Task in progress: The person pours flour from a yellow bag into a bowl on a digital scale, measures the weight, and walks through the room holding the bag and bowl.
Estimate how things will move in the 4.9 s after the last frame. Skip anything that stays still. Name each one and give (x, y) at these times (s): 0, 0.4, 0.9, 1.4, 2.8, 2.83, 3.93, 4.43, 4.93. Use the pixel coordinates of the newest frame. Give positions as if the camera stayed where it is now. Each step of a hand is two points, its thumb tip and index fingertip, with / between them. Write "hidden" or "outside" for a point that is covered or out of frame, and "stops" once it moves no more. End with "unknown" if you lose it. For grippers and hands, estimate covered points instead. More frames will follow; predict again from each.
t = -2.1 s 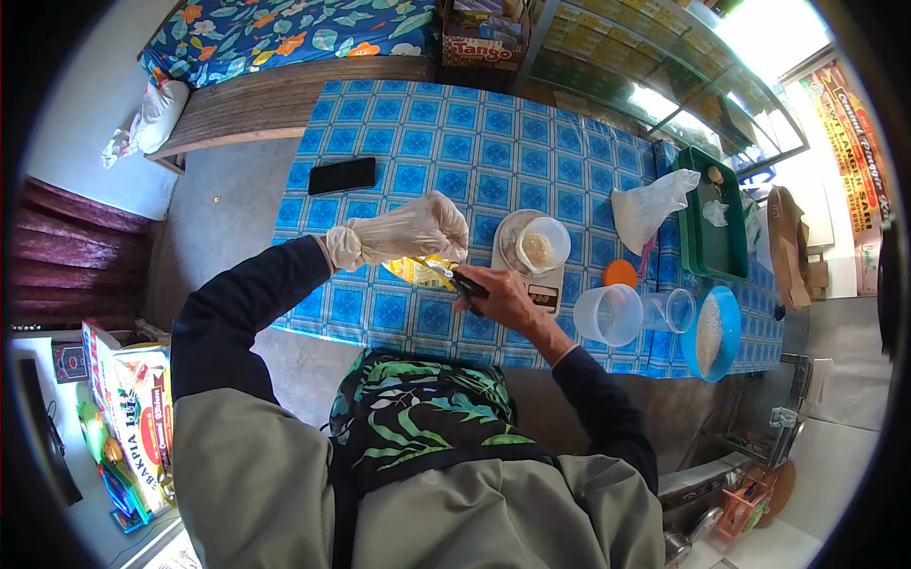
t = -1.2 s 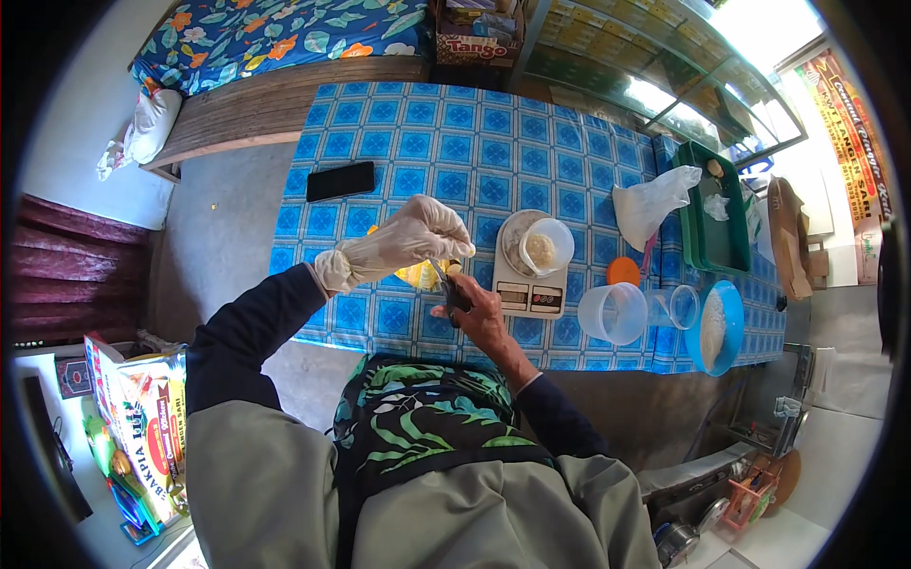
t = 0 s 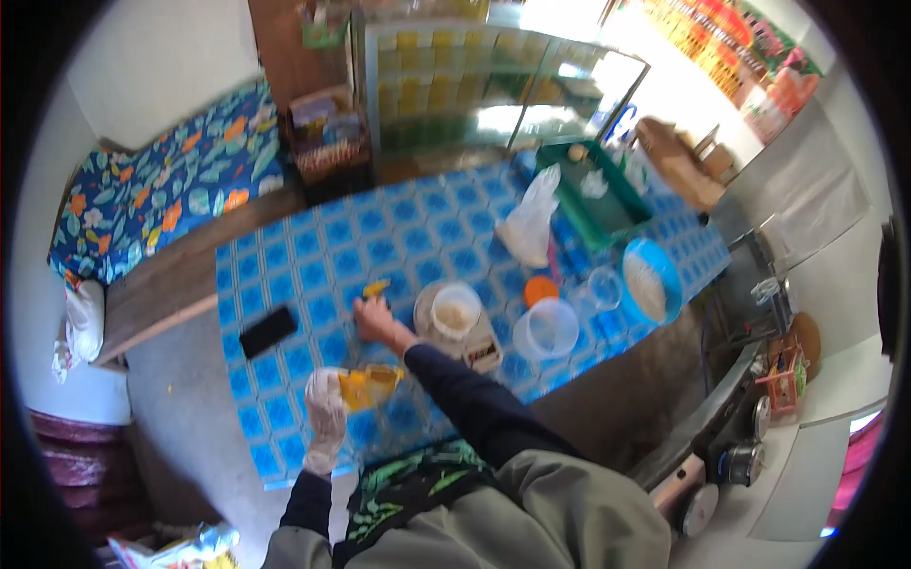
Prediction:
yellow Rose Brand plastic bag: (366, 385) (361, 404) (468, 383) (504, 361) (543, 334) (544, 333) (540, 351) (545, 347) (548, 350)
left hand: (334, 376)/(339, 381) (323, 401)/(330, 404) (467, 338)/(471, 352) (537, 333)/(522, 319) (580, 319)/(556, 301) (577, 320)/(554, 303) (550, 323)/(536, 301) (556, 291)/(545, 290) (540, 290)/(541, 296)
right hand: (357, 321)/(360, 313) (384, 363)/(355, 348) (468, 435)/(445, 386) (501, 408)/(473, 379) (545, 366)/(510, 368) (547, 366)/(512, 367) (552, 357)/(523, 358) (552, 360)/(523, 360) (562, 359)/(532, 360)

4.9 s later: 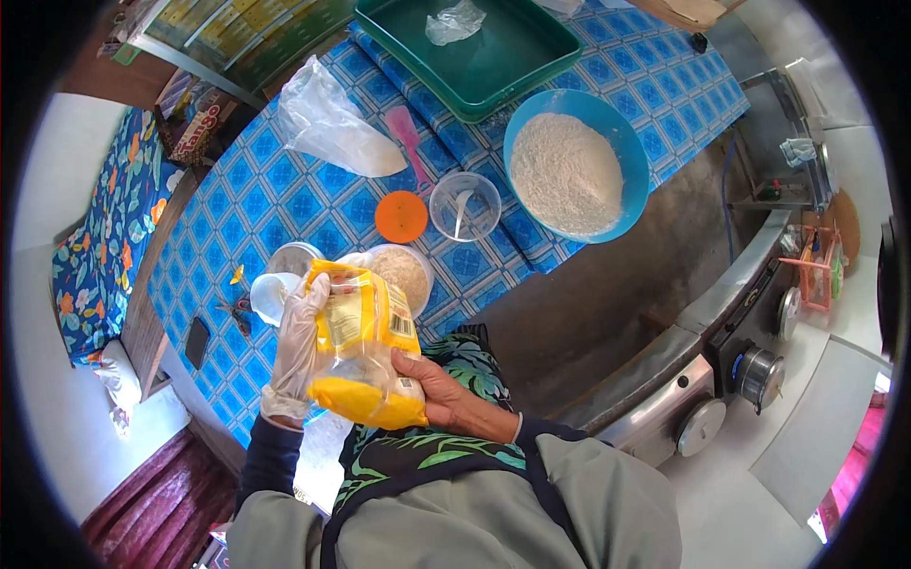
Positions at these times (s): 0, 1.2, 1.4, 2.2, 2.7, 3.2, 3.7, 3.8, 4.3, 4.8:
yellow Rose Brand plastic bag: (364, 344) (362, 347) (361, 346) (368, 349) (380, 333) (415, 286) (431, 280) (427, 282) (437, 276) (437, 278)
left hand: (322, 274)/(346, 266) (304, 279)/(332, 268) (302, 279)/(331, 264) (302, 277)/(330, 266) (317, 277)/(340, 269) (326, 262)/(349, 243) (325, 266)/(366, 242) (323, 265)/(361, 247) (326, 257)/(366, 241) (322, 254)/(361, 239)
right hand: (396, 347)/(367, 343) (397, 364)/(372, 352) (397, 367)/(374, 350) (402, 368)/(377, 350) (425, 373)/(426, 323) (466, 312)/(462, 301) (494, 280)/(486, 266) (492, 283)/(484, 269) (507, 286)/(502, 268) (502, 293)/(500, 273)

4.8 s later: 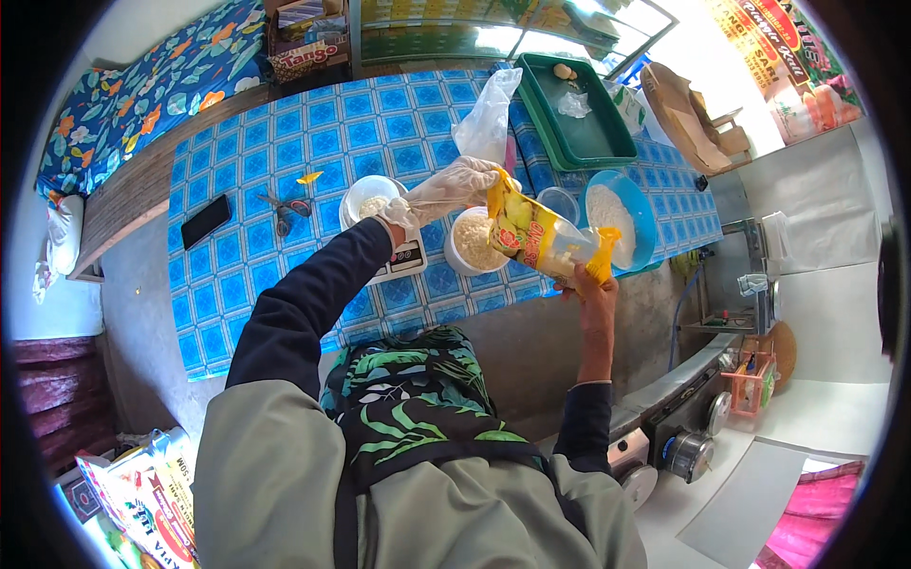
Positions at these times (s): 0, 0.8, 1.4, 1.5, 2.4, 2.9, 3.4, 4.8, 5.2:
yellow Rose Brand plastic bag: (547, 236) (528, 230) (524, 217) (528, 221) (546, 261) (548, 279) (565, 266) (770, 305) (779, 288)
left hand: (494, 175)/(509, 187) (474, 174)/(490, 185) unknown
right hand: (580, 264)/(571, 258) (573, 254)/(562, 252) (568, 239)/(564, 235) (571, 241)/(567, 236) (558, 297)/(565, 279) (533, 296)/(541, 270) (538, 290)/(540, 260) (756, 309)/(752, 292) (768, 293)/(766, 281)

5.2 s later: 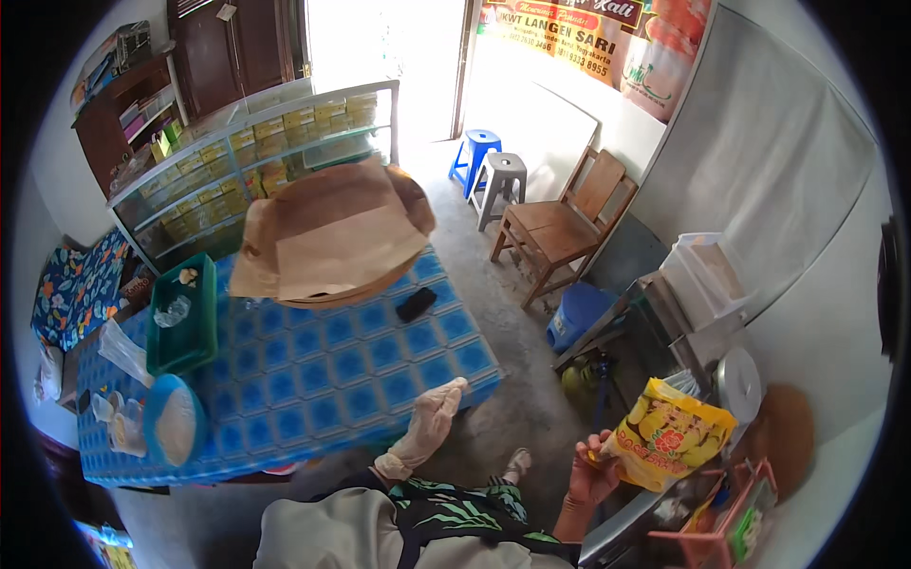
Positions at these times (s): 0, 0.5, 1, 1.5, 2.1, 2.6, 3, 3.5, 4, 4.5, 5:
yellow Rose Brand plastic bag: (663, 435) (690, 342) (679, 318) (606, 206) (541, 167) (495, 114) (447, 108) (417, 82) (325, 45) (316, 56) (321, 53)
left hand: (456, 392)/(462, 386) (537, 362)/(541, 360) (536, 320)/(540, 320) (495, 244)/(489, 253) (458, 186)/(463, 190) (429, 119)/(427, 125) (387, 59)/(381, 61) (361, 55)/(362, 58) (331, 58)/(328, 58) (325, 72)/(321, 72) (337, 60)/(331, 60)
right hand: (618, 464)/(619, 434) (671, 373)/(655, 354) (669, 345)/(650, 331) (605, 227)/(583, 223) (543, 179)/(526, 181) (498, 122)/(486, 125) (449, 127)/(446, 120) (415, 97)/(415, 95) (337, 59)/(330, 59) (332, 67)/(325, 68) (335, 66)/(328, 67)

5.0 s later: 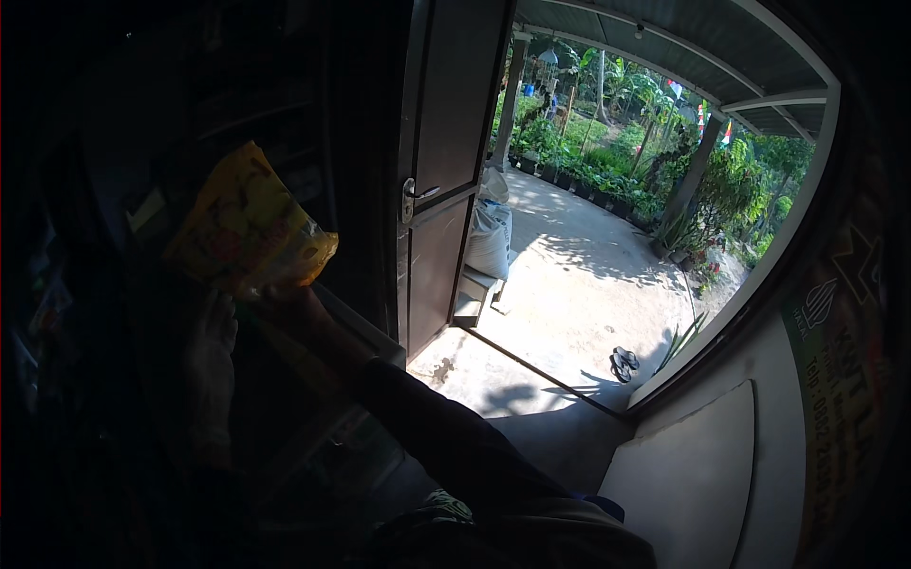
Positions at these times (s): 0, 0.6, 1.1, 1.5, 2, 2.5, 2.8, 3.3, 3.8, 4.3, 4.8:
yellow Rose Brand plastic bag: (253, 228) (201, 272) (179, 285) (174, 287) (178, 288) (181, 286) (199, 262) (398, 250) (597, 315) (693, 374) (724, 340)
left hand: (187, 322)/(206, 295) (180, 334)/(187, 312) (145, 336)/(160, 311) (154, 335)/(147, 312) (174, 342)/(146, 311) (172, 344)/(147, 318) (181, 342)/(176, 317) (150, 333)/(192, 313) (172, 321)/(222, 312) (180, 322)/(221, 308) (159, 361)/(134, 336)
right hand: (259, 294)/(252, 281) (230, 317)/(226, 308) (219, 347)/(217, 349) (216, 366)/(212, 367) (219, 366)/(217, 367) (214, 345)/(207, 352) (245, 322)/(234, 334) (356, 340)/(359, 321) (534, 373)/(542, 362) (628, 399)/(642, 385) (674, 357)/(682, 343)

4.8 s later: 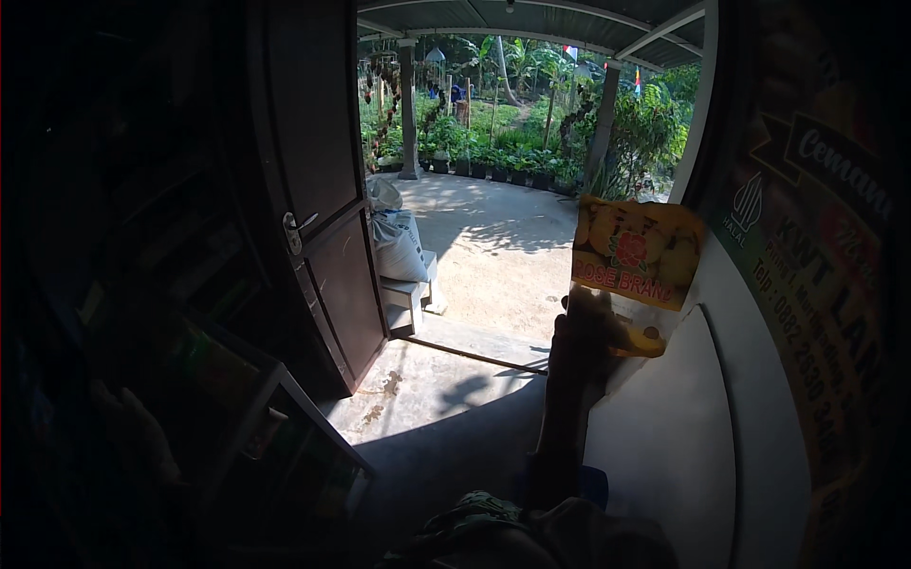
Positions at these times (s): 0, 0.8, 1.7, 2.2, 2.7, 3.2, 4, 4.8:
yellow Rose Brand plastic bag: (631, 273) (604, 259) (623, 273) (641, 280) (653, 281) (640, 276) (627, 262) (643, 282)
left hand: (119, 401)/(99, 386) (118, 404)/(90, 405) (129, 402)/(138, 404) (121, 388)/(90, 385) (153, 396)/(150, 385) (145, 399)/(144, 389) stops
right hand: (570, 307)/(581, 290) (559, 302)/(568, 280) (589, 316)/(590, 293) (589, 320)/(592, 298) (625, 336)/(619, 306) (602, 326)/(601, 296) (572, 311)/(582, 287) (585, 313)/(599, 301)

